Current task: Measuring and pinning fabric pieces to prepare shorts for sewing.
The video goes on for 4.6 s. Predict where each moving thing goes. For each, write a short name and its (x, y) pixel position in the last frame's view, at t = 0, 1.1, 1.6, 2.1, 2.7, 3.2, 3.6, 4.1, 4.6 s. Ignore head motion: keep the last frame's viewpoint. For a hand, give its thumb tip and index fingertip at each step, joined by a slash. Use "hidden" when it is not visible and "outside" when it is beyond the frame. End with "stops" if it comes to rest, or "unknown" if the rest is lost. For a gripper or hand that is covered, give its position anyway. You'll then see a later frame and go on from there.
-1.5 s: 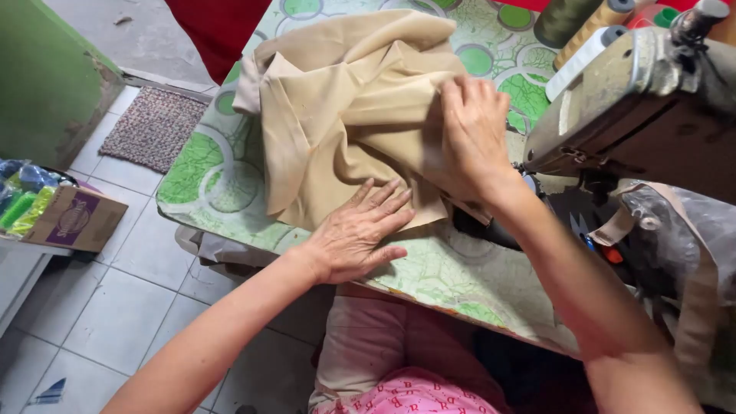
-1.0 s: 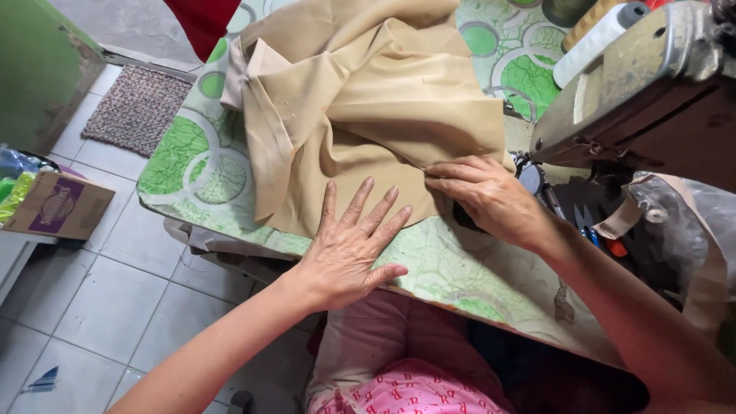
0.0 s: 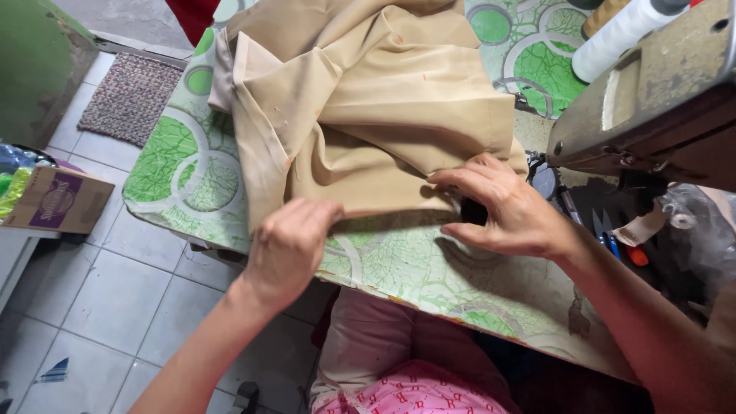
tan fabric shorts: (366, 109) (368, 84) (365, 88) (357, 129) (348, 125) (347, 127) (347, 126) (348, 127) (352, 120)
left hand: (334, 216)/(342, 214) (292, 181)/(297, 175) (275, 187)/(297, 191) (328, 278)/(310, 270) (443, 277)/(458, 221) (444, 279)/(455, 222) (455, 256)/(454, 203) (444, 224)/(441, 209) (423, 233)/(436, 196)
right hand: (446, 227)/(433, 181) (460, 151)/(455, 154) (457, 169)/(451, 158) (476, 221)/(454, 232) (445, 169)/(451, 157) (452, 167)/(465, 156) (458, 182)/(466, 167) (472, 167)/(480, 169) (447, 176)/(427, 165)

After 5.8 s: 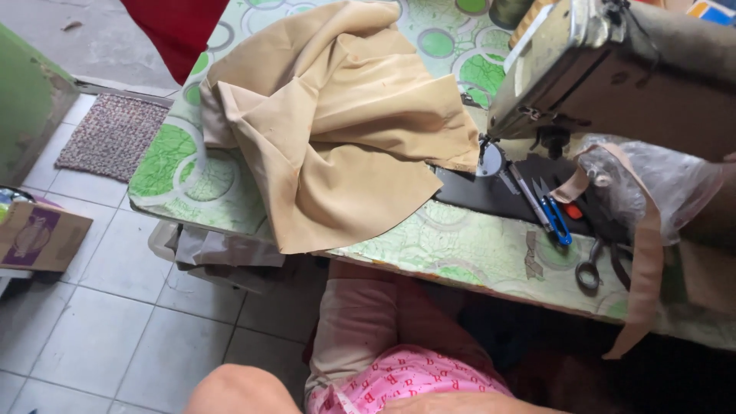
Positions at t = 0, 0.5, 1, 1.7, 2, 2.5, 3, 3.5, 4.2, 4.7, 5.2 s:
pink measuring tape: hidden (463, 363) (423, 327) (457, 279) (463, 278) (460, 271) (463, 268) (474, 245) (466, 246) stops
orange tailor's chalk: (573, 210) (573, 210) (573, 210) (573, 210) (573, 210) (573, 210) (573, 210) (577, 204) (540, 219) hidden hidden
left hand: (478, 362)/(493, 327) (424, 334)/(402, 354) (294, 262)/(286, 268) (395, 177)/(395, 178) (402, 176)/(402, 165) (412, 191)/(419, 178) (409, 191)/(418, 181) (410, 195)/(421, 182) (407, 202)/(418, 194) (416, 196)/(414, 194) (415, 199)/(414, 196)

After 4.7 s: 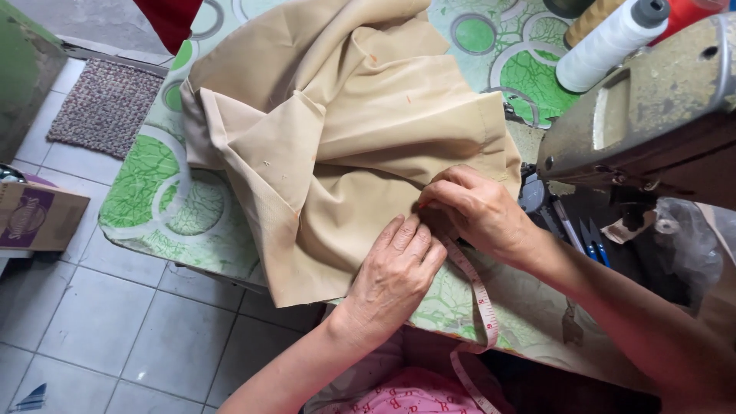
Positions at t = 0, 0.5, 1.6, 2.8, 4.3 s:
tan fabric shorts: (343, 136) (343, 136) (347, 139) (334, 128) (330, 149)
pink measuring tape: (486, 313) (488, 315) (418, 326) (479, 302) (466, 321)
left hand: (436, 247)/(433, 242) (434, 249)/(434, 244) (262, 141)/(256, 145) (398, 242)/(406, 217) (395, 262)/(414, 246)
right hand: (425, 198)/(418, 200) (438, 197)/(431, 197) (386, 189)/(375, 190) (465, 206)/(457, 190) (435, 264)/(434, 254)

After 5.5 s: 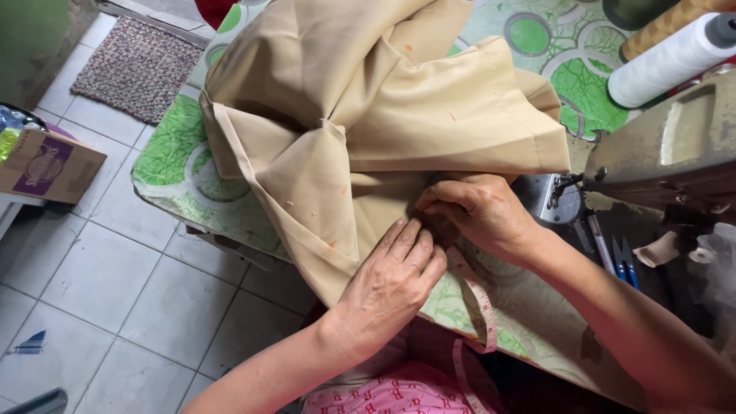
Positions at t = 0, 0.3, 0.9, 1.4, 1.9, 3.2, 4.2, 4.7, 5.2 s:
tan fabric shorts: (374, 129) (374, 129) (374, 129) (374, 129) (374, 129) (374, 129) (392, 133) (383, 120) (371, 113)
pink measuring tape: (485, 313) (485, 313) (464, 369) (428, 370) (392, 288) (406, 326) (386, 284) (405, 320) (423, 302)
left hand: (425, 260)/(435, 248) (424, 260)/(430, 267) (414, 263)/(433, 251) (362, 264)/(377, 264) (364, 275)/(380, 265) (370, 276)/(377, 270) (350, 271)/(356, 275) (335, 261)/(334, 220) (368, 297)/(361, 295)
right hand: (438, 203)/(422, 205) (446, 213)/(422, 206) (455, 293)/(450, 273) (411, 313)/(408, 295) (401, 319)/(397, 303) (363, 239)/(365, 249) (419, 321)/(400, 305) (381, 202)/(383, 192) (437, 141)/(443, 136)

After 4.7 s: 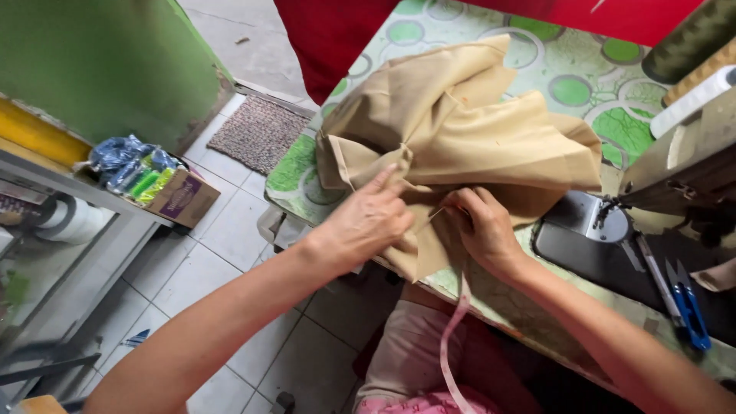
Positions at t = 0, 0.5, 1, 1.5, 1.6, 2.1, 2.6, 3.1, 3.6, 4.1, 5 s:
pink measuring tape: (460, 308) (478, 305) (507, 308) (499, 329) (495, 325) (500, 315) (524, 297) (519, 299) (514, 296) (489, 332) (502, 320)
orange tailor's chalk: hidden hidden (511, 205) (491, 254) (499, 261) (503, 265) (514, 244) hidden hidden hidden hidden
left hand: (406, 245)/(407, 213) (431, 269)/(425, 268) (460, 286)/(441, 272) (451, 258)/(463, 241) (454, 258)/(463, 241) (459, 256)/(469, 247) (462, 259)/(470, 248) (452, 262)/(456, 270) (449, 261)/(460, 256) (458, 264)/(462, 257) (445, 242)/(443, 244)
right hand: (444, 208)/(446, 199) (493, 167)/(498, 163) (503, 217)/(501, 212) (498, 270)/(483, 256) (506, 276)/(490, 264) (508, 280)/(496, 269) (512, 265)/(504, 250) (461, 227)/(450, 227) (446, 236)/(450, 241) (495, 299)/(489, 272) (476, 216)/(460, 205)

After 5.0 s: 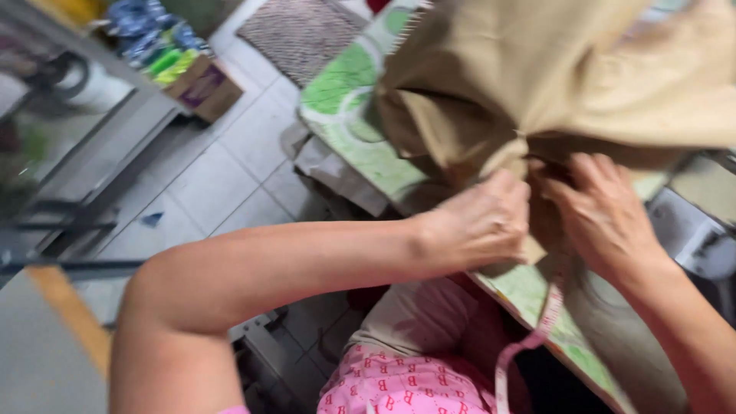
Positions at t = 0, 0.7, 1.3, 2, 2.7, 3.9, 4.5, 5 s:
tan fabric shorts: (546, 98) (573, 108) (568, 112) (554, 129) (556, 126) (555, 135) stops
pink measuring tape: (545, 322) (555, 323) (569, 340) (575, 340) (575, 341) (599, 335) (562, 342) (536, 330)
left hand: (510, 222)/(505, 223) (513, 230)/(509, 227) (516, 229)/(518, 224) (492, 266)/(497, 261) (514, 264)/(530, 238) (524, 313)/(546, 267) (532, 306)/(543, 269) (538, 307)/(534, 262)
right hand: (553, 198)/(536, 180) (594, 189)/(579, 162) (594, 270)/(562, 222) (607, 268)/(569, 220) (602, 271)/(570, 222) (618, 262)/(615, 255) (576, 279)/(574, 262) (555, 308)/(550, 282)

